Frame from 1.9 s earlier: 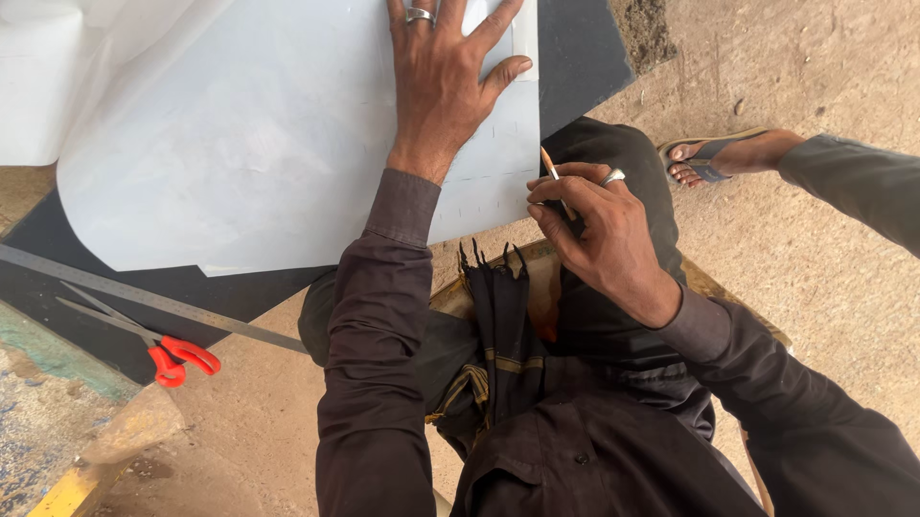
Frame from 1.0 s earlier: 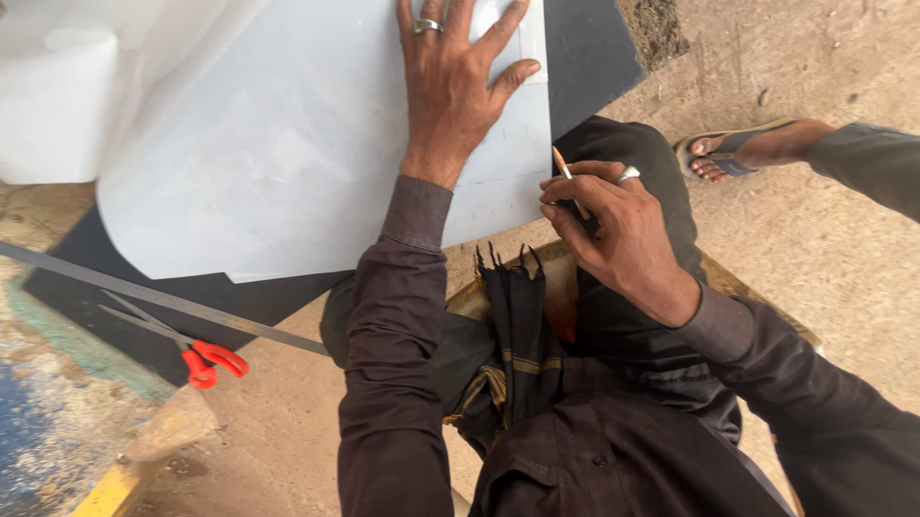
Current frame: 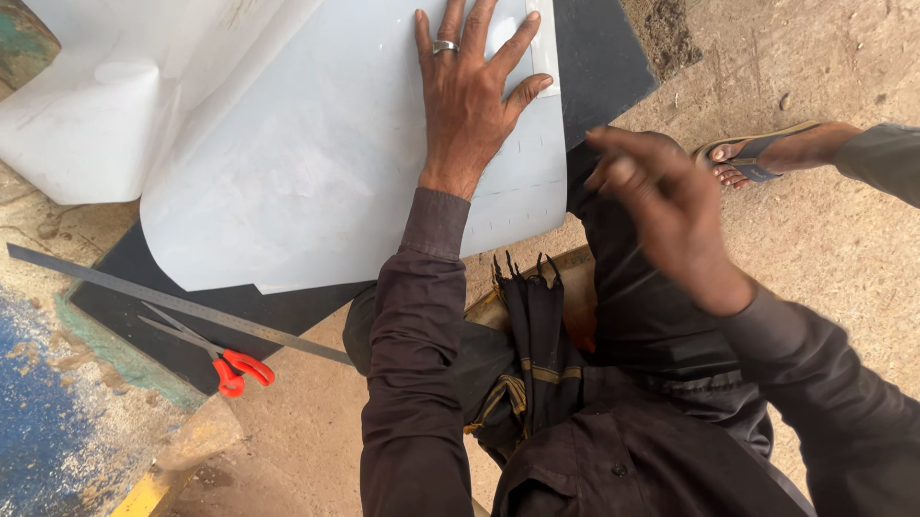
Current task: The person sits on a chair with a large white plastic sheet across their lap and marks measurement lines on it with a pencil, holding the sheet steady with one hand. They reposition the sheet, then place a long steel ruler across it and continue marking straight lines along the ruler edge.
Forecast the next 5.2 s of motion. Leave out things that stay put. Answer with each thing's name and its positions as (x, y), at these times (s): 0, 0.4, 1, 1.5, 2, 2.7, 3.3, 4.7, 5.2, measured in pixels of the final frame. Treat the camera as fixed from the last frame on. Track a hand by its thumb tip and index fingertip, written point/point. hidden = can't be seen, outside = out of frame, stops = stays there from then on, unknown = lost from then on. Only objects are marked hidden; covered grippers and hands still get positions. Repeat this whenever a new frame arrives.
short pencil: (600, 106) (619, 25) outside outside outside outside (563, 36) (597, 26) (567, 123)
right hand: (619, 168)/(601, 142) (663, 5)/(629, 16) outside outside outside outside (559, 42)/(553, 35) (612, 22)/(603, 12) (564, 152)/(556, 122)

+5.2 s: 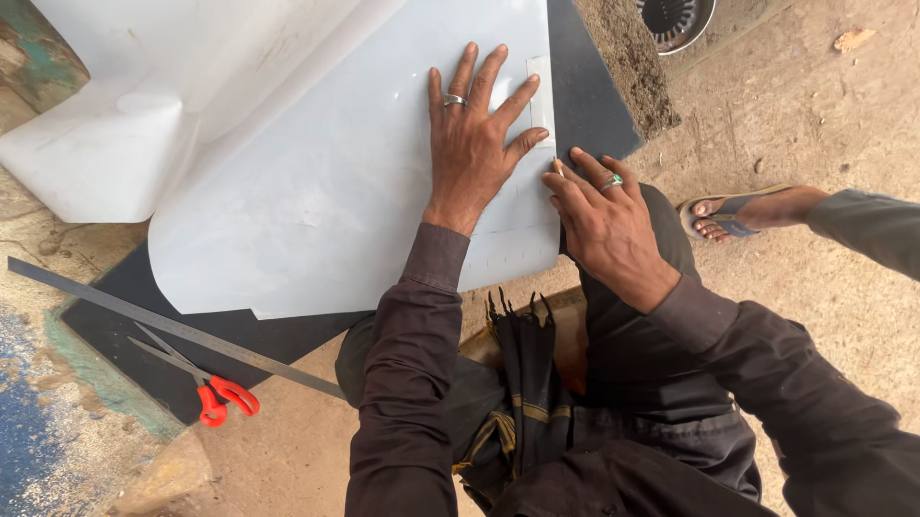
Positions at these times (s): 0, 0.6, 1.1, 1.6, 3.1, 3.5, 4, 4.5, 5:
short pencil: (561, 174) (567, 169) (568, 166) (566, 167) (562, 170) (561, 169) (559, 169) (561, 168) (581, 91)
small rectangular plastic template strip: (542, 101) (517, 106) stops
left hand: (557, 133)/(542, 82) (529, 137)/(515, 88) (532, 134)/(520, 83) (528, 137)/(515, 89) stops
right hand: (558, 199)/(551, 172) (559, 195)/(552, 170) (558, 194)/(553, 171) (560, 194)/(553, 167) (555, 200)/(548, 175) (554, 198)/(547, 172) (553, 201)/(547, 173) (552, 197)/(545, 170) (589, 98)/(573, 79)

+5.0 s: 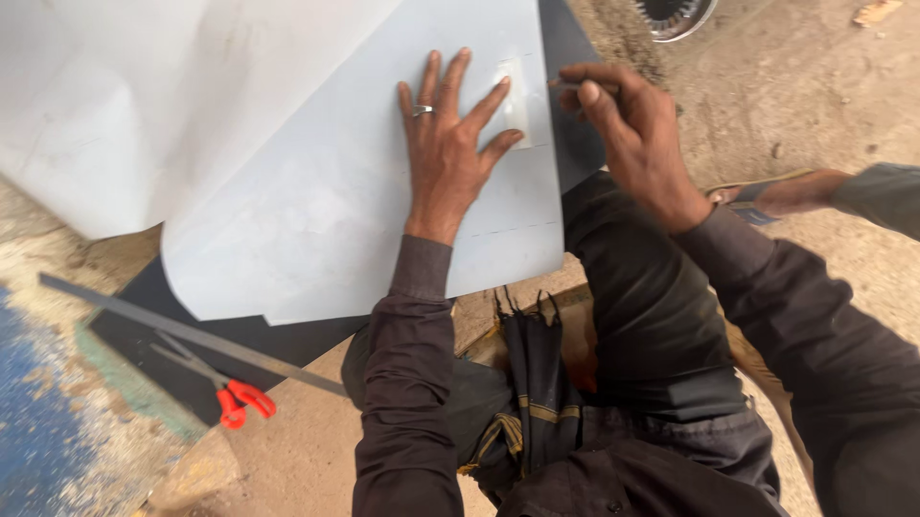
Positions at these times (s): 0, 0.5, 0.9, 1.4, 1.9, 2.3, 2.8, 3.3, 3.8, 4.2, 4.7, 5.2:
short pencil: (578, 86) (534, 56) (534, 56) (540, 53) (549, 69) (533, 104) (533, 102) (541, 97) (550, 142) (557, 176) stops
small rectangular plastic template strip: (516, 105) (519, 107) (517, 104) (519, 107) (519, 108) (517, 114) (518, 115) (523, 112) (527, 100) (526, 105) (482, 105) (499, 113)
left hand: (528, 132)/(511, 84) (532, 133)/(519, 84) (534, 132)/(522, 80) (535, 130)/(523, 78) (539, 127)/(527, 73) (535, 131)/(524, 78) (531, 133)/(523, 81) (540, 128)/(529, 73) (542, 130)/(525, 79) (535, 137)/(523, 90) (493, 142)/(479, 92) (506, 146)/(495, 98)
right hand: (585, 93)/(570, 74) (529, 58)/(522, 47) (529, 54)/(520, 45) (536, 46)/(534, 50) (562, 62)/(549, 60) (531, 107)/(526, 103) (528, 106)/(522, 102) (535, 99)/(532, 97) (578, 119)/(564, 101) (562, 212)/(541, 178) stops

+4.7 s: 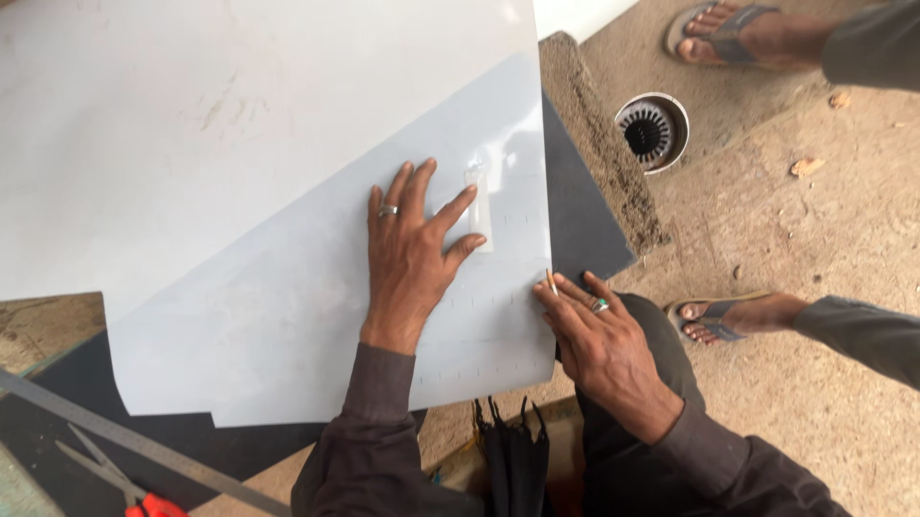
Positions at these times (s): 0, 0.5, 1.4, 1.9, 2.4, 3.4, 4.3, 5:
short pencil: (552, 284) (552, 284) (552, 282) (551, 285) (552, 281) (554, 281) (557, 278) (550, 238)
small rectangular plastic template strip: (479, 210) (494, 219) (494, 218) (493, 225) (492, 220) (495, 218) (499, 215) (512, 212)
left hand: (486, 244)/(476, 197) (499, 249)/(491, 204) (500, 253)/(491, 207) (502, 247)/(494, 198) (498, 253)/(488, 208) (502, 251)/(492, 204) (505, 247)/(498, 204) (516, 242)/(507, 198)
right hand: (553, 321)/(539, 285) (551, 324)/(538, 286) (551, 319)/(539, 284) (557, 313)/(539, 274) (548, 321)/(537, 281) (552, 319)/(540, 285) (557, 314)/(544, 284) (556, 246)/(542, 232)

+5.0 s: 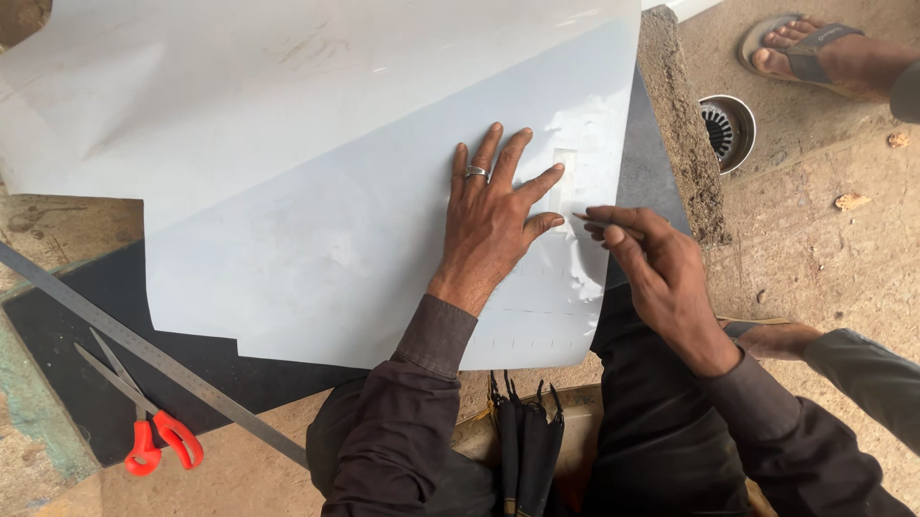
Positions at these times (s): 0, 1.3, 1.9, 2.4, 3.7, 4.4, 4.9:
short pencil: (604, 223) (588, 196) (590, 194) (625, 165) (593, 151) (591, 150) (624, 198)
right hand: (610, 231)/(595, 216) (586, 201)/(579, 193) (586, 199)/(579, 190) (639, 166)/(620, 162) (592, 152)/(587, 147) (593, 147)/(590, 144) (622, 203)/(621, 191)

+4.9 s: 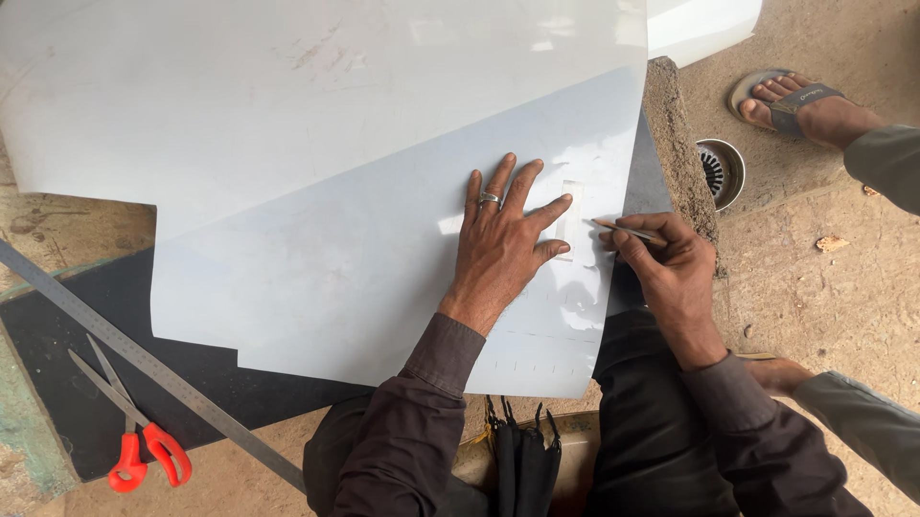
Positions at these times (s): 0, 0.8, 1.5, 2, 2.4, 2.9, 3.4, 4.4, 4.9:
small rectangular plastic template strip: (565, 221) (529, 218) (530, 220) (528, 220) (528, 219) (528, 219) (529, 219) (543, 218) (554, 214)
left hand: (568, 250)/(571, 207) (526, 247)/(529, 202) (528, 250)/(529, 205) (527, 251)/(528, 206) (527, 251)/(526, 206) (528, 250)/(526, 206) (528, 250)/(528, 206) (542, 249)/(545, 205) (553, 244)/(558, 199)
right hand: (622, 234)/(621, 222) (608, 231)/(607, 225) (604, 232)/(605, 223) (603, 231)/(604, 224) (603, 232)/(604, 223) (602, 233)/(604, 224) (603, 232)/(604, 225) (609, 233)/(607, 221) (628, 227)/(617, 226)

